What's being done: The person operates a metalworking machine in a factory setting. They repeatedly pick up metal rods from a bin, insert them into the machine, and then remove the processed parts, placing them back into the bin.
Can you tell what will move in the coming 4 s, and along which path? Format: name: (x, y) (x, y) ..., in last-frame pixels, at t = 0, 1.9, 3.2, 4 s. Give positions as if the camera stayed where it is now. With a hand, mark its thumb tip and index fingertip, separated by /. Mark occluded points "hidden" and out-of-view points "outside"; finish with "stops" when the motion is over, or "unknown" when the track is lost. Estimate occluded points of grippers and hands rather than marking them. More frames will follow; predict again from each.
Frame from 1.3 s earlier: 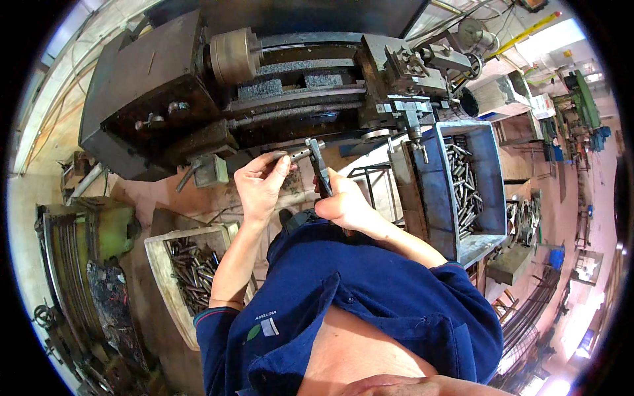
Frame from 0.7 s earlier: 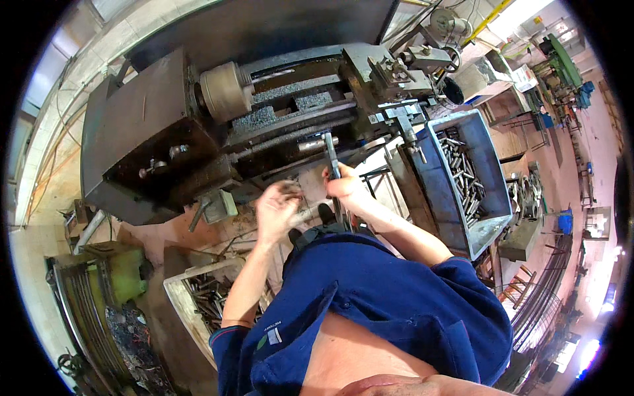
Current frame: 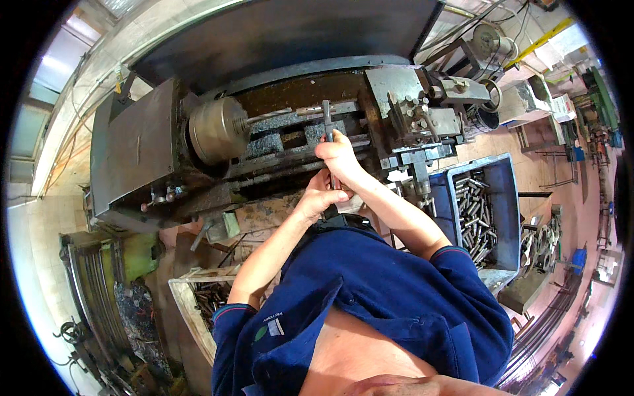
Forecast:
red-handled pliers: (330, 143) (277, 161) (282, 137) (280, 138)
short metal rod: (313, 110) (258, 103) stops
left hand: (347, 196)/(343, 170) (303, 182)/(299, 171) (298, 176)/(299, 163) (308, 176)/(305, 166)
right hand: (319, 148)/(323, 144) (264, 136)/(266, 138) (267, 122)/(271, 124) (268, 128)/(272, 129)

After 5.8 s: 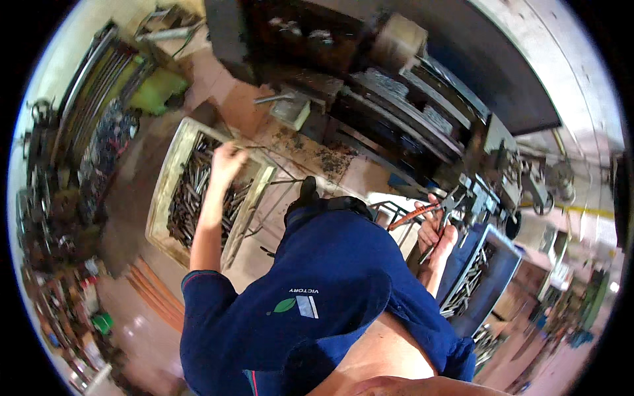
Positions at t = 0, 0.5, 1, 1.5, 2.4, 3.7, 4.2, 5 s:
red-handled pliers: (432, 215) (403, 199) (402, 197) (390, 171) (386, 180) (433, 151) (441, 126) (416, 101)
short metal rod: hidden hidden hidden (247, 138) (382, 147) (446, 119) (449, 97) (423, 72)
left hand: (248, 155)/(244, 146) (249, 183)/(247, 176) (257, 185)/(256, 180) (227, 139)/(234, 142) (366, 135)/(369, 145) (399, 187)/(409, 165) (424, 167)/(432, 151) (407, 151)/(413, 134)
right hand: (457, 223)/(433, 196) (423, 195)/(404, 177) (414, 196)/(399, 183) (397, 184)/(382, 162) (376, 201)/(383, 181) (419, 151)/(425, 143) (432, 127)/(438, 124) (411, 104)/(415, 105)

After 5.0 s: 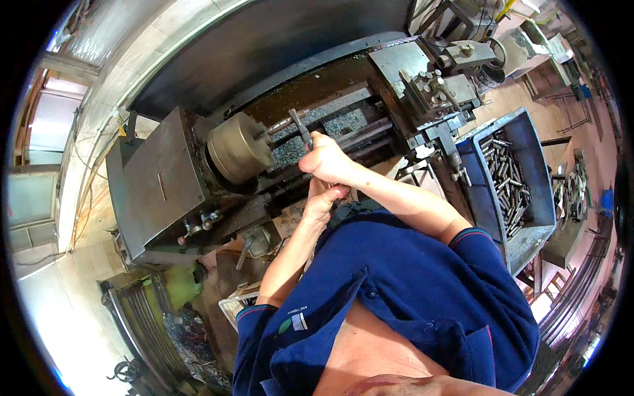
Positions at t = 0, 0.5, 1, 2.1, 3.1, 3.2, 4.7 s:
red-handled pliers: (310, 147) (323, 140) (309, 145) (324, 137) (344, 135) (349, 134) (457, 187)
short metal rod: (284, 124) (299, 116) (282, 123) (299, 112) (322, 105) (331, 104) hidden
left hand: (349, 190)/(341, 164) (349, 189)/(343, 167) (350, 187)/(345, 168) (356, 181)/(352, 168) (369, 183)/(363, 165) (371, 188)/(365, 167) (304, 292)/(296, 286)
right hand: (308, 160)/(313, 151) (311, 156)/(318, 148) (308, 160)/(312, 151) (316, 152)/(322, 148) (339, 148)/(341, 142) (343, 150)/(345, 144) (488, 192)/(449, 172)

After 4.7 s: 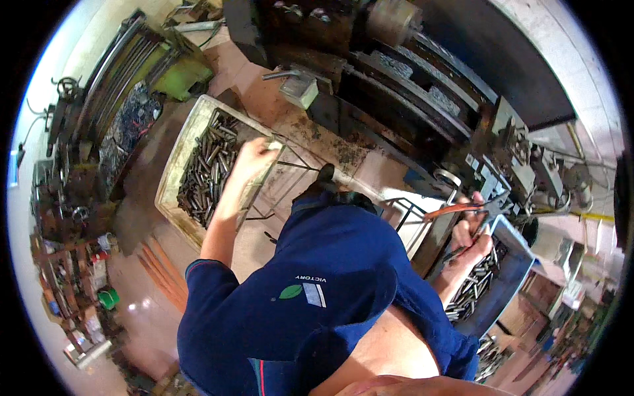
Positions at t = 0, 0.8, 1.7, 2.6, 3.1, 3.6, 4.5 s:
red-handled pliers: (474, 211) (404, 192) (388, 153) (396, 183) (409, 164) (443, 125) (447, 97)
short metal rod: hidden hidden (290, 91) (396, 151) (415, 125) (455, 90) (447, 67)
left hand: (275, 154)/(274, 145) (235, 122)/(232, 130) (270, 95)/(278, 110) (392, 141)/(380, 157) (370, 131)/(360, 142) (408, 166)/(421, 150) (434, 136)/(440, 129)
right hand: (492, 236)/(476, 199) (407, 195)/(400, 191) (387, 175)/(376, 152) (380, 196)/(387, 188) (390, 168)/(396, 166) (433, 116)/(441, 116) (434, 97)/(438, 95)

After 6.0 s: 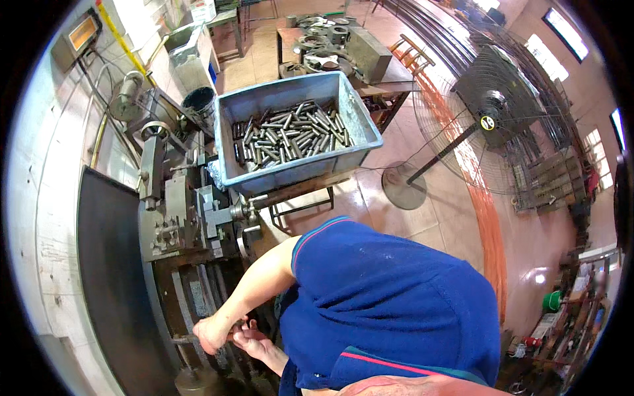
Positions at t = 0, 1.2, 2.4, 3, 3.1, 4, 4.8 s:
red-handled pliers: (212, 337) (214, 340) (213, 341) (208, 339) (207, 330) (270, 246) (288, 239)
left hand: (236, 336)/(231, 326) (233, 336)/(229, 324) (235, 336)/(227, 326) (235, 333)/(228, 326) (234, 330)/(227, 322) (297, 288)/(276, 283) (345, 356)/(337, 360)
right hand: (218, 350)/(217, 346) (215, 345)/(215, 345) (215, 350)/(212, 345) (212, 343)/(210, 338) (212, 340)/(208, 335) (279, 249)/(267, 249) (285, 223)/(271, 242)

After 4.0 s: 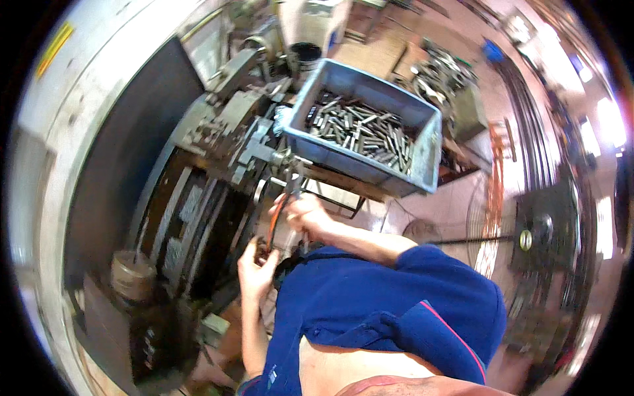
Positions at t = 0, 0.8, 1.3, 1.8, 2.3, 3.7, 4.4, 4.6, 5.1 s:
red-handled pliers: (285, 204) (304, 210) (282, 250) (282, 259) (262, 292) (246, 259) (197, 208) (189, 208) (177, 235)
short metal rod: hidden hidden hidden hidden (236, 375) (211, 248) (169, 203) (162, 203) (151, 230)
left hand: (280, 255)/(265, 238) (270, 341)/(261, 340) (263, 377)/(262, 379) (263, 380)/(263, 381) (235, 388)/(239, 388) (281, 293)/(262, 275) (236, 227)/(222, 211) (228, 224)/(216, 210) (214, 245)/(205, 234)
right hand: (291, 212)/(281, 205) (312, 193)/(288, 202) (285, 242)/(269, 244) (276, 251)/(268, 256) (278, 295)/(258, 297) (248, 272)/(240, 266) (200, 223)/(192, 213) (194, 221)/(187, 213) (182, 247)/(179, 237)

